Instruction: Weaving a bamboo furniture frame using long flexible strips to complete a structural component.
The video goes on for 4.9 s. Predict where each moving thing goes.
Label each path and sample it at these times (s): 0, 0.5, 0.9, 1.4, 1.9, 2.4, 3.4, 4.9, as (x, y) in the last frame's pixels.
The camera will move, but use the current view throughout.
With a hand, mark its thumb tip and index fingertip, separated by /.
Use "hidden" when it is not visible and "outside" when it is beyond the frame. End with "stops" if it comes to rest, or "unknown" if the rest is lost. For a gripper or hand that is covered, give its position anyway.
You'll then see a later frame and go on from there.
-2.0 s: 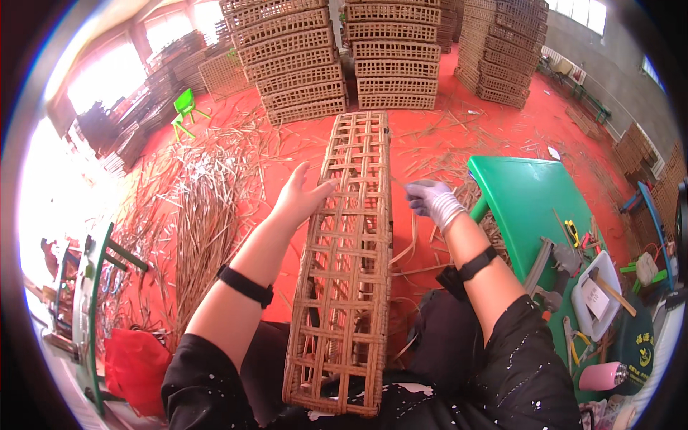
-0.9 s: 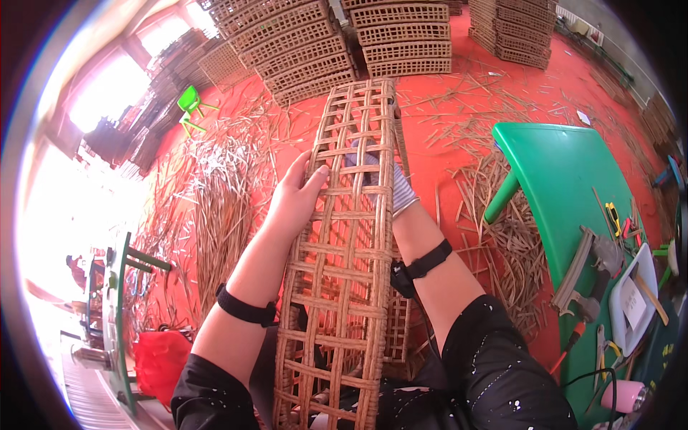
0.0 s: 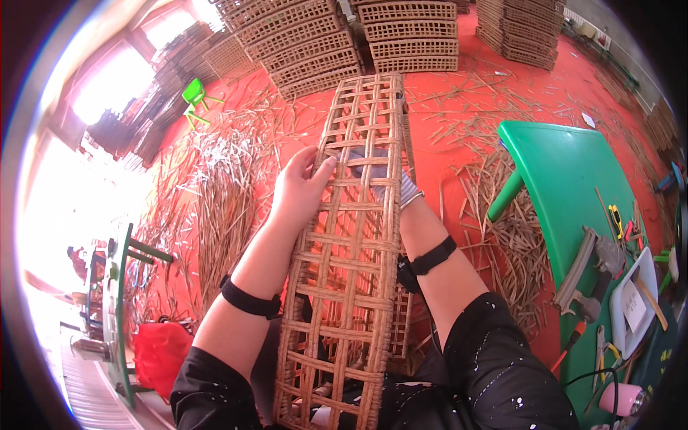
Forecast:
woven lattice basket frame: (348, 239) (351, 241) (348, 242) (354, 244) (353, 245) (352, 243) (363, 247) (357, 254)
long flexible bamboo weaving strips: hidden hidden hidden hidden hidden hidden (305, 144) (306, 122)
left hand: (332, 159)/(321, 149) (327, 159)/(320, 151) (315, 158)/(315, 149) (321, 159)/(320, 150) (322, 159)/(320, 150) (321, 158)/(319, 149) (277, 162)/(278, 150) (297, 124)/(297, 131)
right hand: (351, 146)/(347, 148) (353, 144)/(348, 147) (353, 143)/(349, 146) (367, 138)/(363, 142) (361, 137)/(358, 142) (354, 144)/(352, 149) (364, 176)/(365, 179) (400, 158)/(396, 179)

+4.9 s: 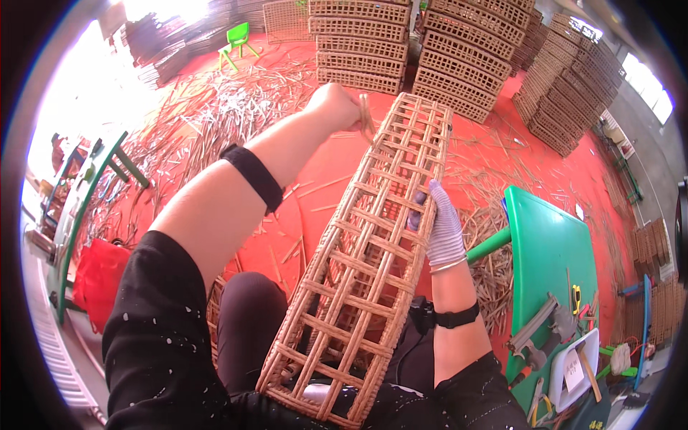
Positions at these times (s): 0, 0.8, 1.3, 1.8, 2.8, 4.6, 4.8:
woven lattice basket frame: (365, 245) (366, 244) (366, 243) (365, 245) (369, 248) (345, 243) (347, 244)
long flexible bamboo weaving strips: (365, 113) (367, 103) (366, 102) (364, 103) (343, 125) hidden (395, 180)
left hand: (357, 111)/(353, 116) (368, 128)/(360, 133) (367, 128)/(362, 134) (371, 140)/(363, 145) (354, 142)/(351, 146) (352, 139)/(353, 143) (357, 143)/(345, 134)
right hand: (436, 180)/(424, 195) (431, 182)/(422, 192) (432, 182)/(422, 192) (433, 181)/(422, 191) (435, 174)/(407, 183) (387, 156)/(382, 150) (386, 188)/(387, 186)

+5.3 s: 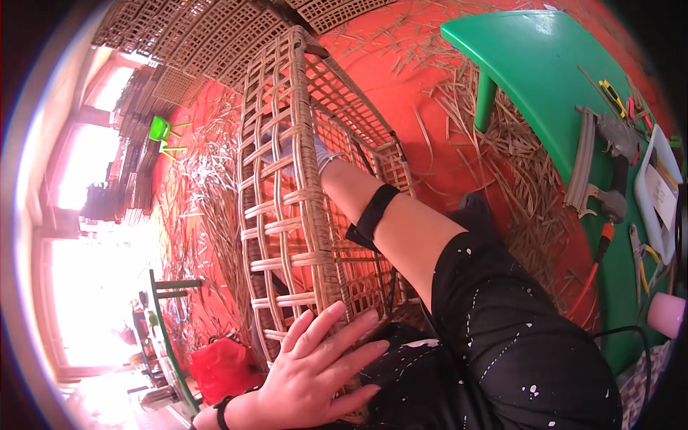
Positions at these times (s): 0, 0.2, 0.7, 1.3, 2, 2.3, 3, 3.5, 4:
woven lattice basket frame: (317, 215) (297, 228) (296, 236) (279, 219) (296, 193) (288, 190) (282, 195) stops
long flexible bamboo weaving strips: (331, 137) (327, 145) (318, 170) (312, 183) (326, 166) stops
left hand: (367, 389)/(374, 351) (331, 375)/(333, 358) (260, 292)/(224, 247) (258, 300)/(236, 249) (246, 210)/(228, 180) (242, 207)/(225, 177) (241, 209)/(225, 184) (241, 205)/(226, 176) (242, 209)/(227, 177)
right hand: (267, 141)/(265, 142) (270, 180)/(276, 172) (298, 202)/(302, 197) (275, 201)/(278, 193) (276, 179)/(281, 193) (283, 177)/(283, 182) (295, 173)/(299, 176) (302, 178)/(310, 178) (302, 171)/(306, 174)

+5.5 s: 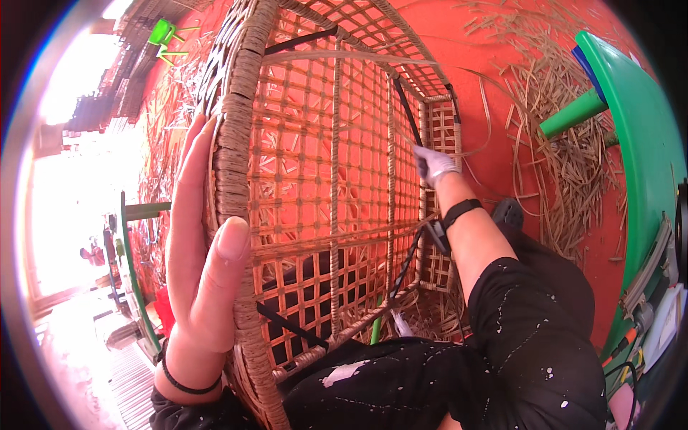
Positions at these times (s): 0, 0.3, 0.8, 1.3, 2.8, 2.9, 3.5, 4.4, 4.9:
long flexible bamboo weaving strips: (371, 57) (355, 89) (365, 83) (370, 78) (373, 89) (376, 88) (374, 96) (377, 91) (375, 101)
right hand: (414, 147)/(413, 155) (370, 127)/(373, 129) (388, 141)/(400, 144) (394, 143)/(394, 146) (393, 143)/(397, 129) (392, 144)/(396, 131) (397, 132)/(392, 144) (395, 153)/(397, 157) (469, 144)/(475, 149)

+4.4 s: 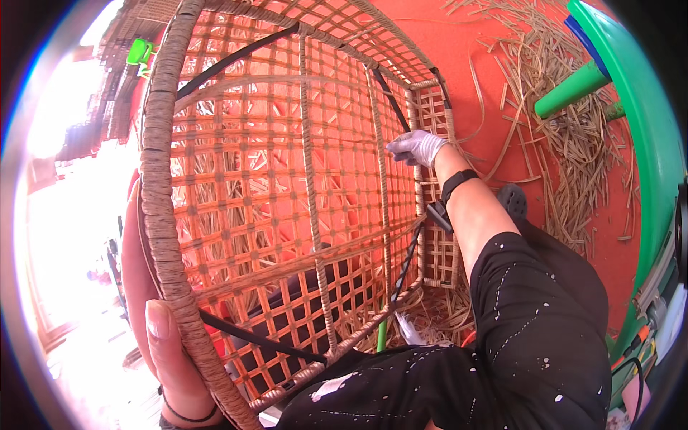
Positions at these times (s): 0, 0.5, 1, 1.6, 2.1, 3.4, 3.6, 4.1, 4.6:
woven lattice basket frame: (301, 191) (292, 198) (295, 202) (299, 206) (325, 207) (361, 255) (290, 354) (281, 358) (268, 340)
long flexible bamboo weaving strips: (349, 84) (338, 102) (349, 129) (186, 337) stops
left hand: (145, 311)/(141, 223) (155, 315)/(143, 233) (166, 312)/(148, 234) (156, 274)/(143, 216) (173, 183)/(180, 173) (222, 317)/(224, 299) (248, 401)/(248, 369) (180, 306)/(190, 308) (147, 280)/(157, 286)
right hand: (388, 146)/(391, 149) (468, 129)/(475, 133) (390, 137)/(392, 127) (455, 162)/(469, 162) (476, 141)/(489, 139) (316, 113)/(374, 97) (283, 223)/(333, 229) (372, 400)/(380, 366) (426, 370)/(441, 331)

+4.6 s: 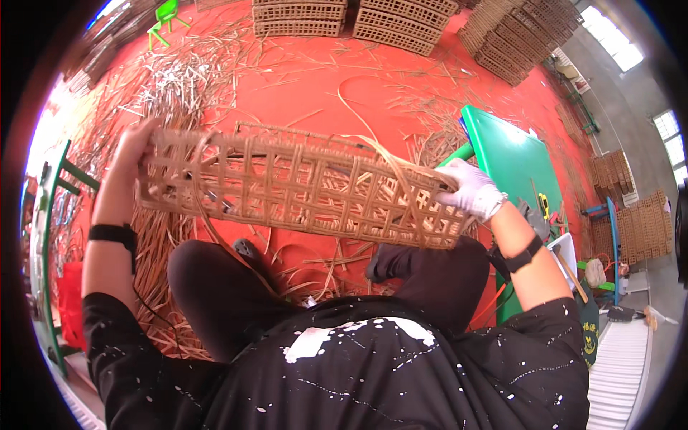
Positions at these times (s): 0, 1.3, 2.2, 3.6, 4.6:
woven lattice basket frame: (303, 188) (286, 247) (292, 251) (280, 214) (253, 205)
long flexible bamboo weaving strips: (396, 169) (360, 197) (357, 188) (376, 183) (376, 183)
left hand: (157, 116)/(153, 134) (332, 192)/(326, 192) (337, 201)/(329, 201) (244, 211)/(224, 175) (228, 106)/(225, 87)
right hand: (436, 200)/(437, 179) (401, 173)/(393, 156) (350, 190)/(345, 196) (444, 199)/(419, 190) (346, 223)/(337, 206)

